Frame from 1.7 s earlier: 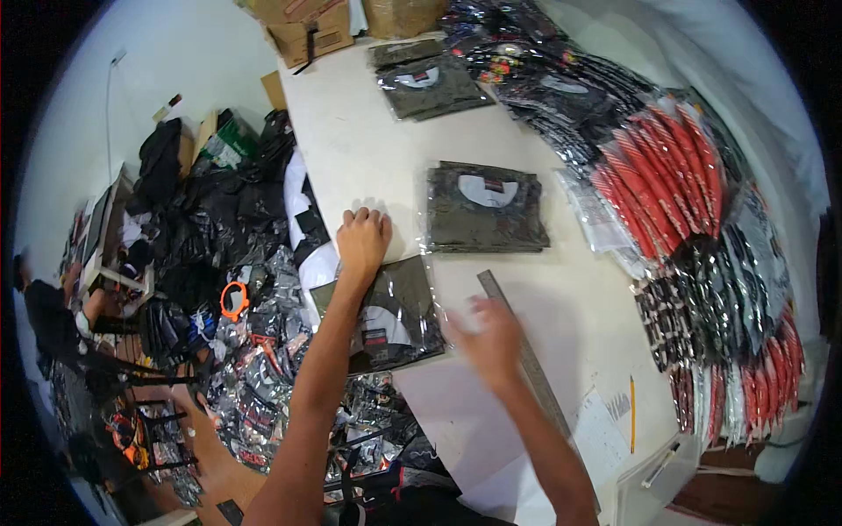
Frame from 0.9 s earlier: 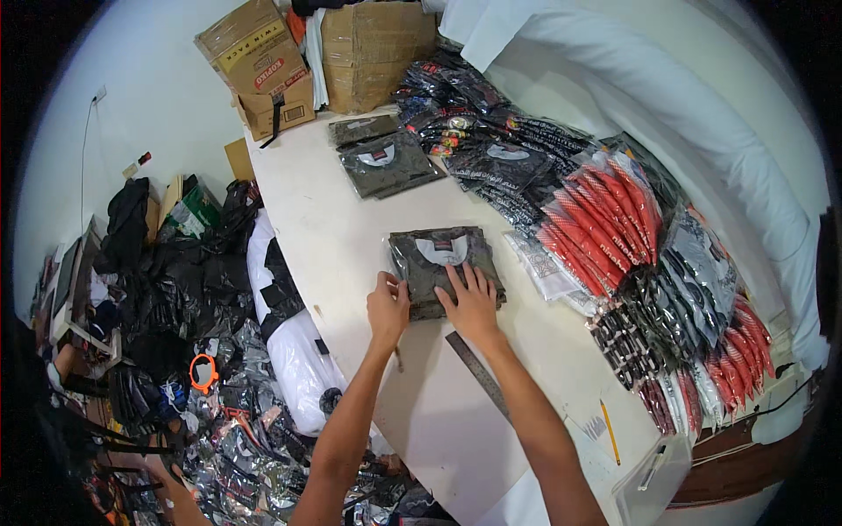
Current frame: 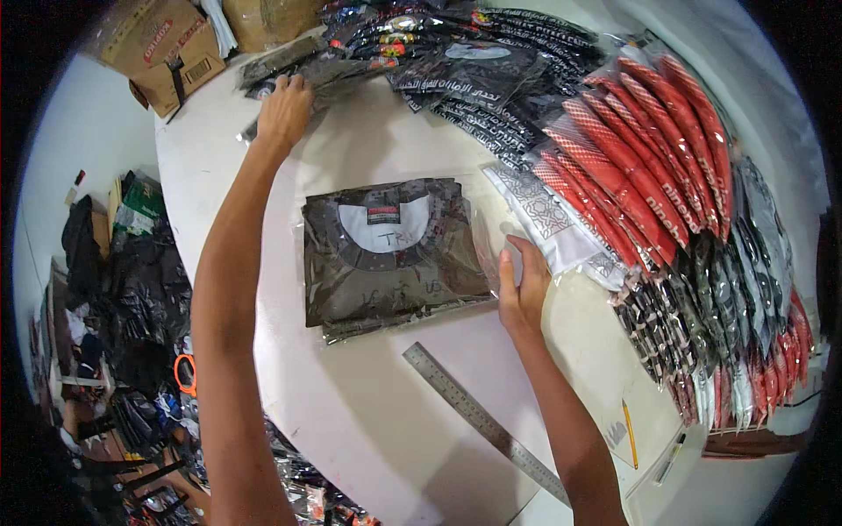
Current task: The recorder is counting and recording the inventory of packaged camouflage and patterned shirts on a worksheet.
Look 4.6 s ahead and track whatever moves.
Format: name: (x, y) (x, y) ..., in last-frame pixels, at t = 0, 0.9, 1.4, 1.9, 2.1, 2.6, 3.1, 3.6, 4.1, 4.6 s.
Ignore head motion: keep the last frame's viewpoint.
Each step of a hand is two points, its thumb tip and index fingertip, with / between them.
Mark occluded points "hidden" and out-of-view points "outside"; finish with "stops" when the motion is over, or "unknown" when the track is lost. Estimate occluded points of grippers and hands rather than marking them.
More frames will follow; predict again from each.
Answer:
stack of bagged dark camouflage shirts: (395, 271) (374, 261) (386, 255) (433, 343) (460, 356) (476, 358) (455, 379) stops
bagged dark camouflage shirt: (316, 92) (372, 247) (383, 240) (432, 337) (460, 351) (475, 353) (479, 373) stops
silver and black pen: (373, 507) (373, 507) (373, 507) (373, 507) (373, 507) (373, 507) (382, 495) (417, 196) (355, 177) (364, 176)
left hand: (298, 101)/(299, 94) (303, 266)/(272, 269) (336, 262)/(304, 273) (392, 367)/(351, 369) (417, 380)/(376, 375) (397, 376)/(365, 355) (297, 388)/(312, 374) (324, 230)/(306, 208) (290, 106)/(274, 97) (302, 98)/(290, 82)
right hand: (499, 253)/(510, 236) (455, 239)/(461, 219) (449, 236)/(462, 240) (507, 325)/(504, 311) (529, 348)/(529, 326) (543, 359)/(540, 342) (454, 440)/(472, 402) (441, 213)/(447, 217) (385, 188)/(397, 177) (384, 189)/(398, 183)

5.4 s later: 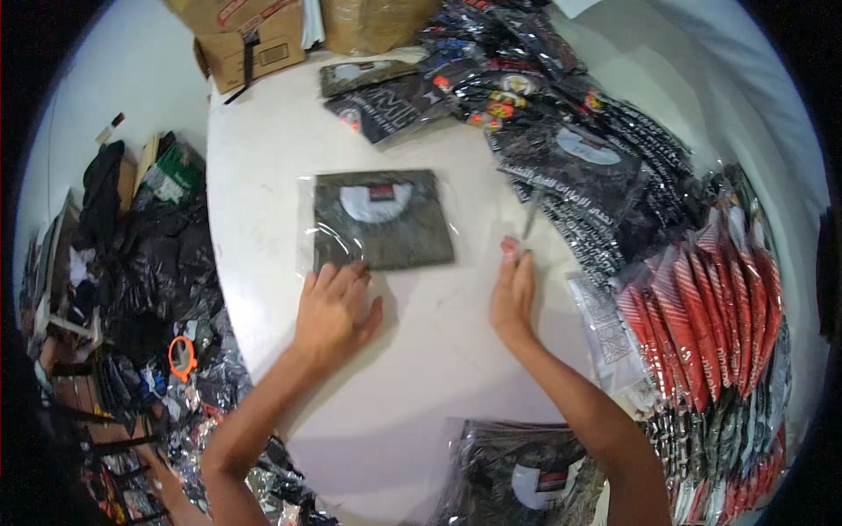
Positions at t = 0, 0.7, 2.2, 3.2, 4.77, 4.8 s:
bagged olive camouflage shirt: (379, 220) (374, 278) outside outside outside outside
silver and black pen: (529, 221) (484, 227) hidden outside outside outside
left hand: (373, 302)/(367, 262) (394, 351)/(379, 293) outside unknown
right hand: (501, 252)/(501, 246) (459, 269)/(479, 247) unknown

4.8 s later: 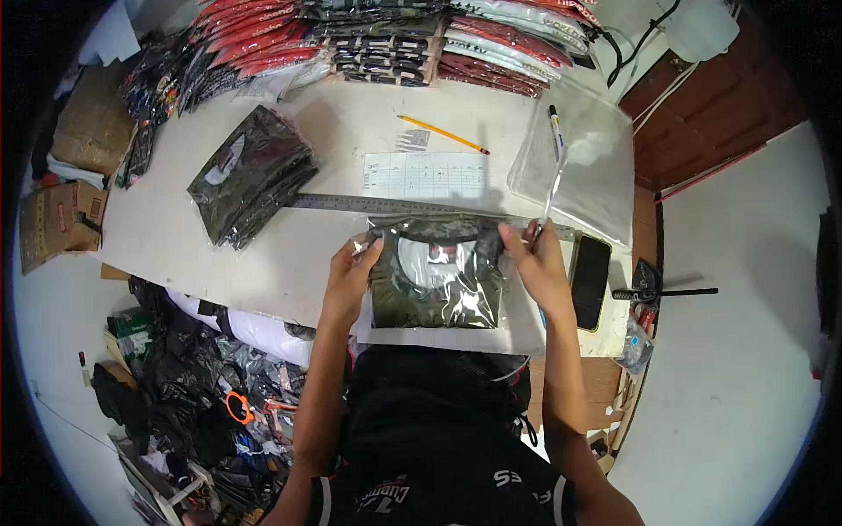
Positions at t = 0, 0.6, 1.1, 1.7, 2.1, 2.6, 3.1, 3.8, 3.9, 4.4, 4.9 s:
bagged olive camouflage shirt: (437, 274) (423, 219) (409, 247) (410, 250) (420, 233) (402, 253) (406, 254) (378, 250) (369, 251) (327, 261) (321, 262)
silver and black pen: (551, 197) (621, 173) (500, 203) (446, 165) (490, 197) (555, 249) (472, 244) (505, 235) (496, 231) (434, 210) (388, 266)
left hand: (380, 246)/(382, 237) (329, 255)/(329, 228) (348, 253)/(344, 231) (354, 228)/(347, 214) (346, 280)/(350, 268) (383, 328)/(376, 319) (349, 270)/(339, 262) (330, 279)/(317, 252) (321, 285)/(306, 258) (287, 306)/(266, 286) (316, 328)/(308, 307)
right hand: (497, 235)/(514, 223) (533, 219)/(569, 233) (488, 237)/(494, 226) (447, 204)/(463, 205) (486, 216)/(516, 228) (515, 271)/(528, 288) (470, 273)/(485, 278) (459, 254)/(465, 255) (449, 251)/(459, 257) (404, 235)/(415, 244) (400, 267)/(407, 261)

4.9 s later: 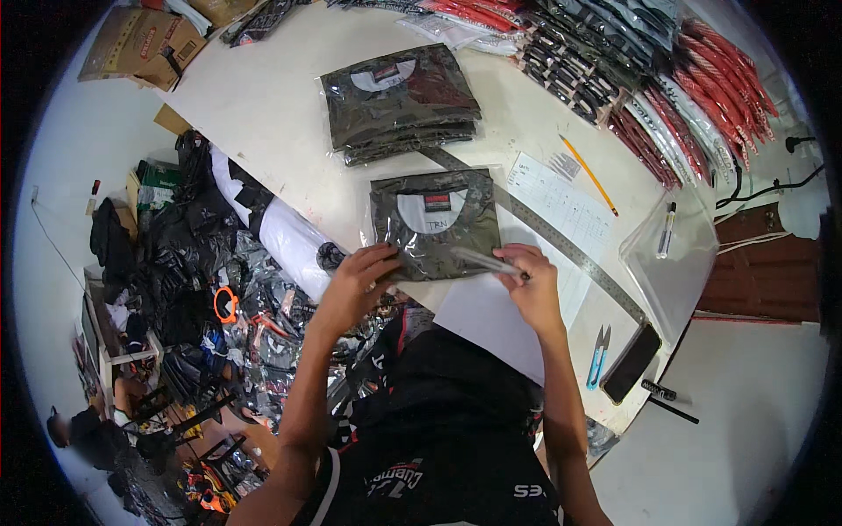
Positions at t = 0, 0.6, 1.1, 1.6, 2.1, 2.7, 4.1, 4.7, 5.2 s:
bagged dark camouflage shirt: (399, 92) (399, 92) (399, 92) (406, 78) (435, 230) (425, 193) stops
bagged light green camouflage shirt: hidden hidden hidden hidden hidden (218, 28) (223, 58) (249, 96) (351, 85)
silver and black pen: (491, 263) (610, 150) (570, 267) (600, 274) (579, 258) (416, 84) (307, 56) (301, 51) (601, 135)
left hand: (392, 283)/(398, 260) (350, 190)/(360, 194) (383, 265)/(379, 234) (391, 98)/(396, 79) (437, 288)/(439, 260) (291, 126)/(282, 118) (254, 94)/(251, 85) (284, 159)/(269, 145) (264, 175)/(311, 136)
right hand: (501, 270)/(512, 269) (543, 188)/(583, 218) (532, 275)/(560, 294) (561, 275)/(579, 299) (544, 267)/(568, 290) (401, 116)/(400, 134) (314, 68)/(325, 71) (301, 88)/(316, 72) (469, 185)/(533, 189)

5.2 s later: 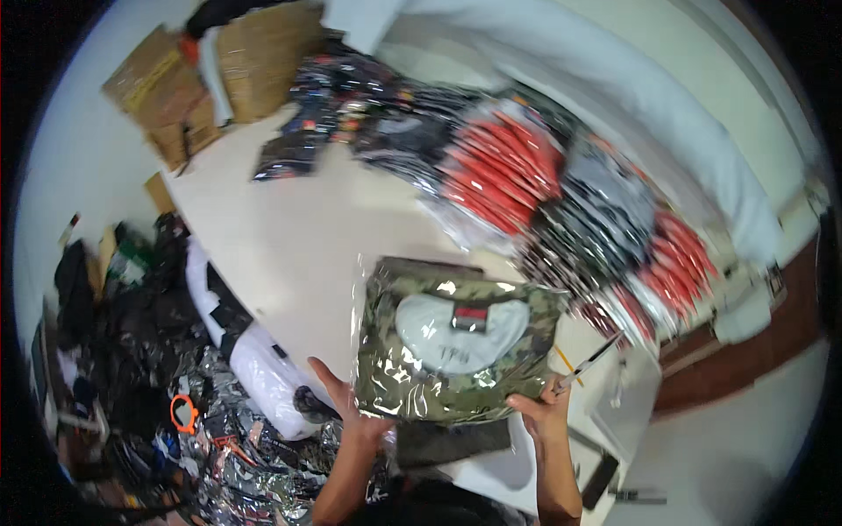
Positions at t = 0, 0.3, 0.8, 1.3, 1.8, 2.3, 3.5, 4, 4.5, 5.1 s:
bagged dark camouflage shirt: (451, 443) (451, 443) (451, 443) (451, 443) (451, 443) (451, 443) (442, 411) (441, 410) (293, 294) (298, 292)
bagged olive camouflage shirt: hidden hidden hidden hidden hidden hidden (443, 422) (438, 420) (297, 310) (310, 317)
bagged light green camouflage shirt: (454, 342) (521, 439) (552, 467) (551, 466) (538, 473) (523, 491) (527, 307) stops
silver and black pen: (592, 359) (606, 426) (612, 440) (622, 442) (622, 455) (611, 477) (545, 399) (526, 410) (528, 418) (522, 417)
left hand: (318, 363)/(364, 334) (454, 451)/(451, 405) (500, 437)/(502, 424) (510, 446)/(511, 430) (505, 456)/(508, 437) (490, 489)/(493, 447) (445, 385)/(431, 363) (439, 390)/(423, 369) (261, 259)/(253, 261) (277, 297)/(277, 299)
right hand: (501, 396)/(543, 395) (564, 454)/(584, 456) (568, 463)/(590, 474) (581, 459)/(596, 474) (579, 469)/(594, 485) (569, 489)/(586, 505) (538, 412)/(536, 428) (521, 422)/(514, 424) (513, 432)/(507, 432) (511, 430)/(500, 432)

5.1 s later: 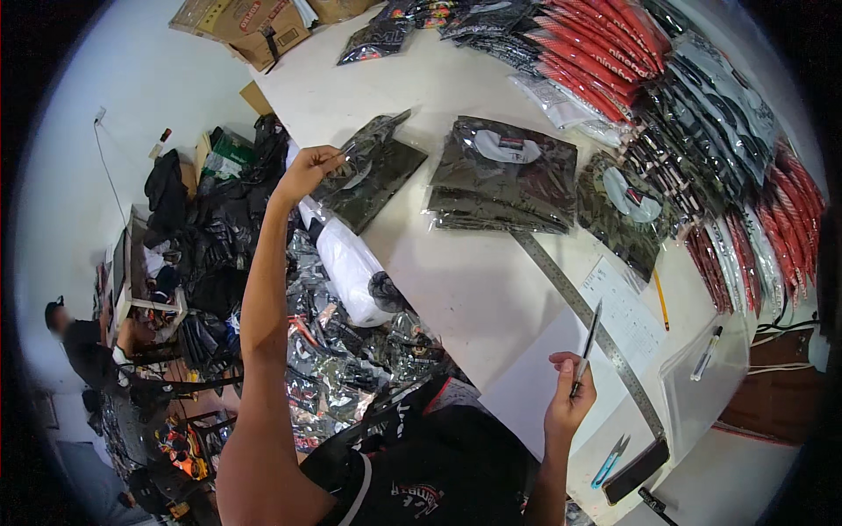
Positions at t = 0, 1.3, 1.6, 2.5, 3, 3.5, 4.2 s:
bagged dark camouflage shirt: (504, 164) (504, 164) (517, 153) (374, 111) (382, 178) (382, 178) hidden
bagged dark camouflage shirt: (362, 151) (387, 179) (387, 179) (387, 179) hidden hidden hidden
bagged dark camouflage shirt: hidden hidden hidden (506, 177) (506, 177) (466, 54) (380, 163)
bagged dark camouflage shirt: hidden hidden hidden hidden hidden (507, 181) (525, 149)
silver and black pen: (587, 348) (573, 349) (579, 332) (580, 324) (572, 335) (567, 340) (556, 339)
left hand: (344, 160)/(346, 164) (436, 184)/(421, 144) (485, 156)/(486, 143) (392, 126)/(375, 126) (505, 147)/(504, 136) (415, 50)/(410, 45) (491, 147)/(488, 138)
right hand: (569, 360)/(556, 359) (561, 360)/(547, 361) (565, 348)/(548, 351) (566, 342)/(551, 343) (559, 353)/(543, 355) (556, 355)/(544, 356) (543, 358)/(534, 357)

